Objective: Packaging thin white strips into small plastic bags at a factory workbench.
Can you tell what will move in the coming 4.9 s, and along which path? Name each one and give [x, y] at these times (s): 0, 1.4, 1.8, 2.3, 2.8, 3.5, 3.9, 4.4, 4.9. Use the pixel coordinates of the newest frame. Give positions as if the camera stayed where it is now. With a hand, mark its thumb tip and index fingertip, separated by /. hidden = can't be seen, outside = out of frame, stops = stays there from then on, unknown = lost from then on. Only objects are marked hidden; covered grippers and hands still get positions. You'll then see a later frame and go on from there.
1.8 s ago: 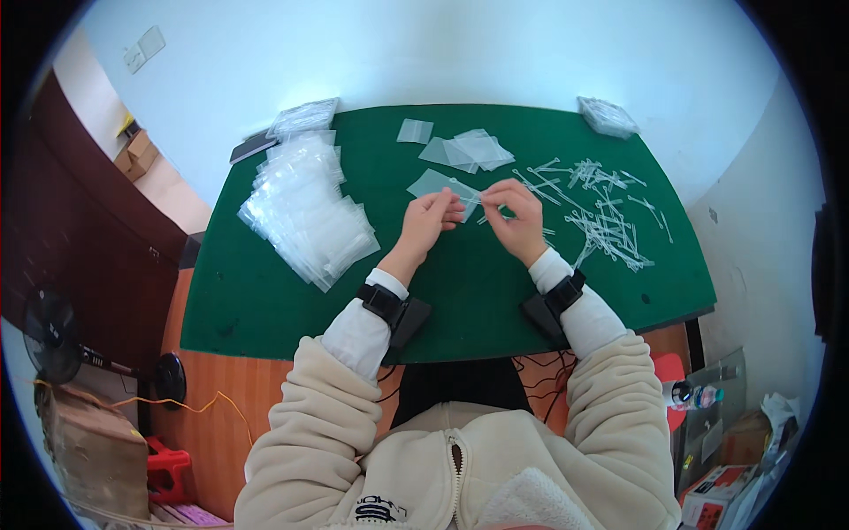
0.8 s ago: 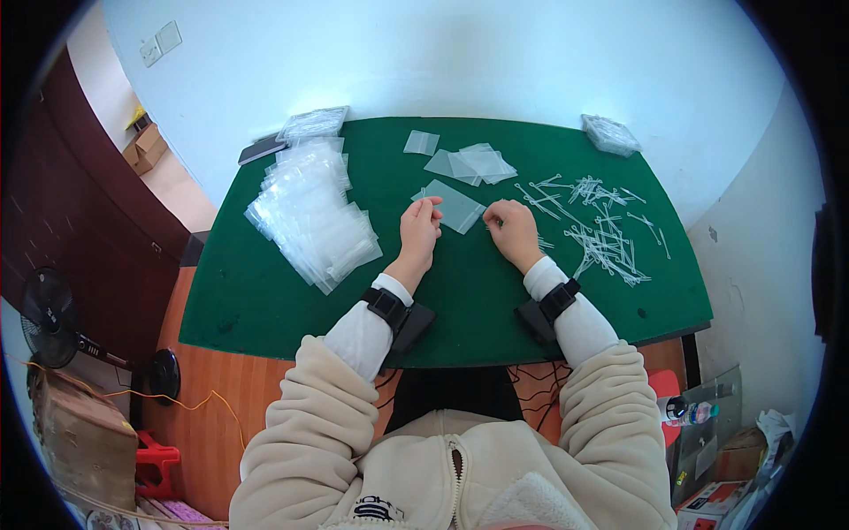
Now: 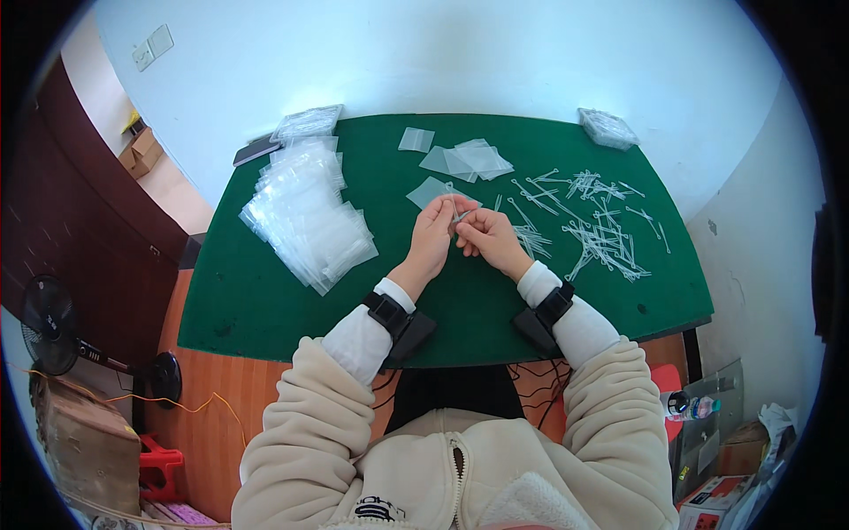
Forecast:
bundle of thin white strips: [451, 200] [439, 202] [446, 208] [465, 233] [469, 222] [455, 211] [451, 208] [464, 218] [469, 231]
thin white strip: hidden hidden hidden hidden hidden [515, 205] [505, 198] [482, 216] hidden
left hand: [447, 199]/[463, 201] [440, 203]/[453, 206] [448, 209]/[460, 211] [467, 218]/[482, 227] [470, 222]/[481, 231] [455, 215]/[467, 218] [453, 213]/[465, 216] [461, 215]/[476, 223] [472, 222]/[484, 230]
right hand: [459, 226]/[460, 231] [507, 212]/[504, 209] [477, 220]/[472, 210] [483, 210]/[480, 201] [478, 215]/[475, 206] [514, 211]/[525, 213] [511, 204]/[514, 200] [486, 208]/[484, 196] [481, 209]/[480, 204]

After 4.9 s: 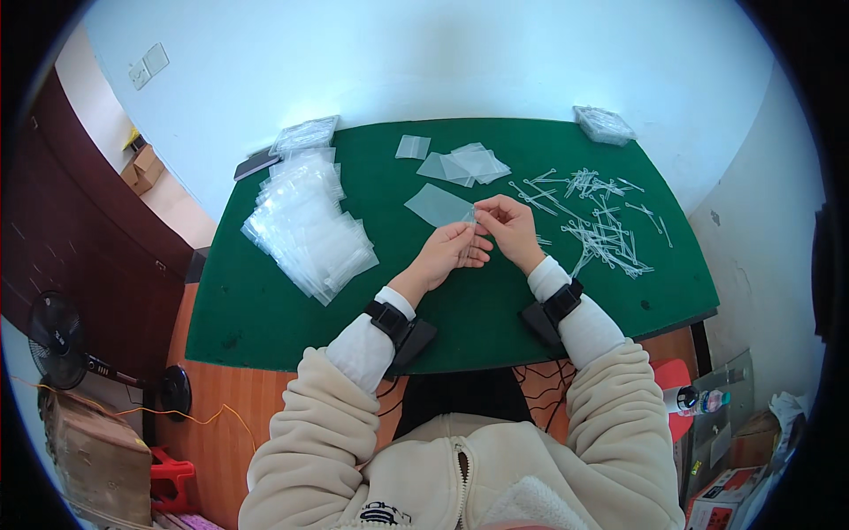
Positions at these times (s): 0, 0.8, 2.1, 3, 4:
bundle of thin white strips: [468, 236] [439, 205] [452, 214] [470, 224] [430, 199]
thin white strip: hidden [498, 229] [475, 221] hidden hidden
left hand: [471, 226]/[484, 234] [442, 211]/[453, 213] [454, 216]/[466, 219] [473, 227]/[484, 236] [433, 207]/[443, 206]
right hand: [480, 213]/[478, 209] [502, 230]/[507, 223] [484, 216]/[483, 212] [481, 217]/[479, 210] [489, 212]/[491, 210]

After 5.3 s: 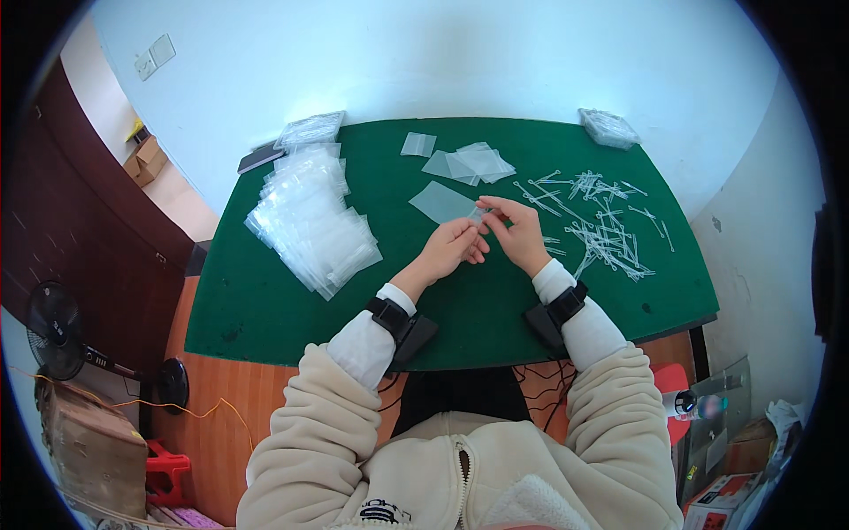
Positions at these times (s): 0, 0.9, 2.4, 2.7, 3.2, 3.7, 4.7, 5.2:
bundle of thin white strips: [475, 220] [478, 216] [467, 208] [466, 207] [462, 207] [467, 217] [480, 235] [485, 237]
thin white strip: hidden hidden [511, 239] [509, 244] [500, 246] [488, 249] hidden hidden
left hand: [473, 229]/[484, 234] [476, 225]/[488, 232] [464, 216]/[477, 219] [464, 217]/[475, 219] [461, 216]/[473, 218] [466, 220]/[478, 224] [485, 239]/[495, 244] [486, 247]/[492, 253]
right hand: [489, 216]/[483, 199] [490, 213]/[489, 207] [517, 239]/[517, 236] [516, 241]/[514, 240] [513, 240]/[515, 238] [485, 224]/[487, 220] [489, 224]/[489, 217] [496, 237]/[500, 228]

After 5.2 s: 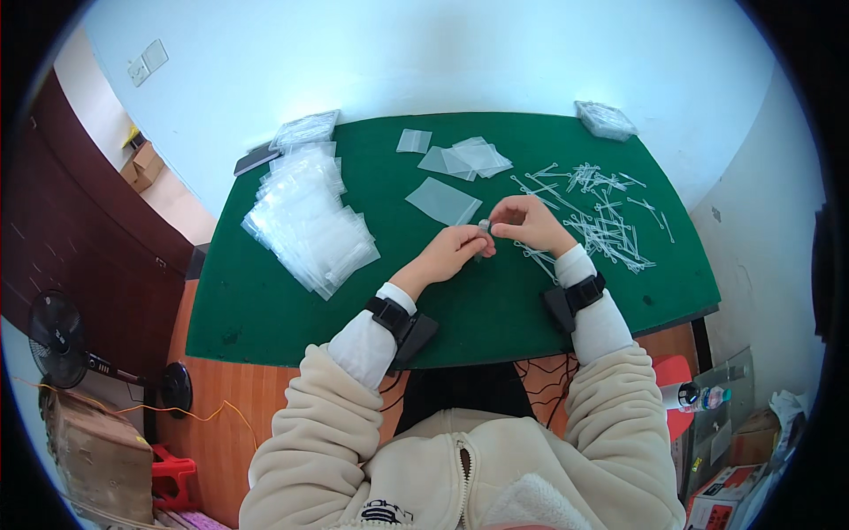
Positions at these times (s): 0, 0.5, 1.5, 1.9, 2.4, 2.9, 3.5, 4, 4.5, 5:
bundle of thin white strips: [483, 232] [484, 231] [471, 220] [473, 223] [480, 226] [481, 230] [487, 230] [485, 230] [471, 221] [477, 231]
thin white strip: hidden [524, 239] [512, 215] [490, 225] [484, 217] hidden hidden hidden hidden hidden
thin white strip: hidden hidden hidden hidden hidden hidden hidden [534, 231] [520, 195] [490, 218]
left hand: [484, 242]/[491, 248] [486, 242]/[491, 249] [475, 226]/[483, 232] [474, 226]/[484, 231] [482, 233]/[492, 234] [483, 240]/[490, 243] [487, 243]/[491, 247] [487, 242]/[492, 247] [477, 227]/[484, 231] [480, 228]/[490, 234]
right hand: [494, 232]/[497, 222] [523, 245]/[533, 234] [511, 200]/[510, 194] [492, 216]/[490, 213] [492, 216]/[491, 212] [489, 222]/[485, 217] [518, 226]/[526, 218] [537, 232]/[542, 227] [524, 191]/[520, 188] [496, 209]/[494, 204]

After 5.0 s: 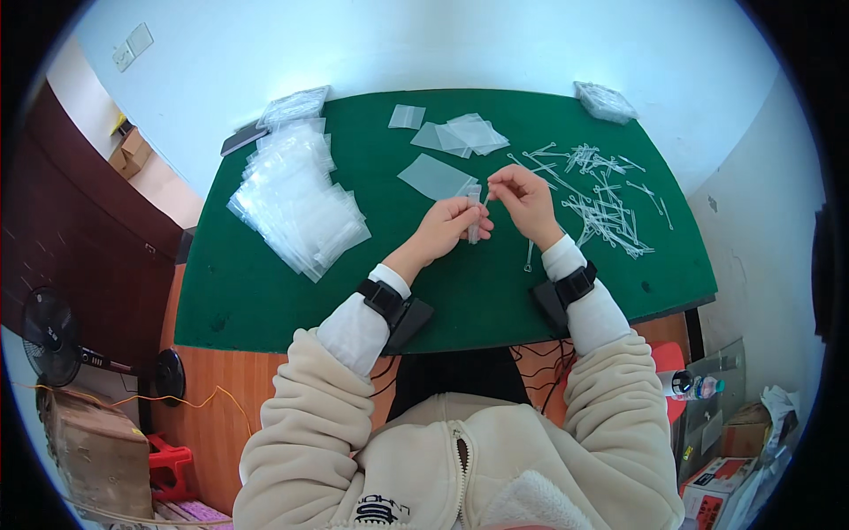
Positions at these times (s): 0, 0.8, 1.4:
right hand: [494, 188]/[491, 183] [477, 210]/[481, 204] [478, 206]/[482, 207]

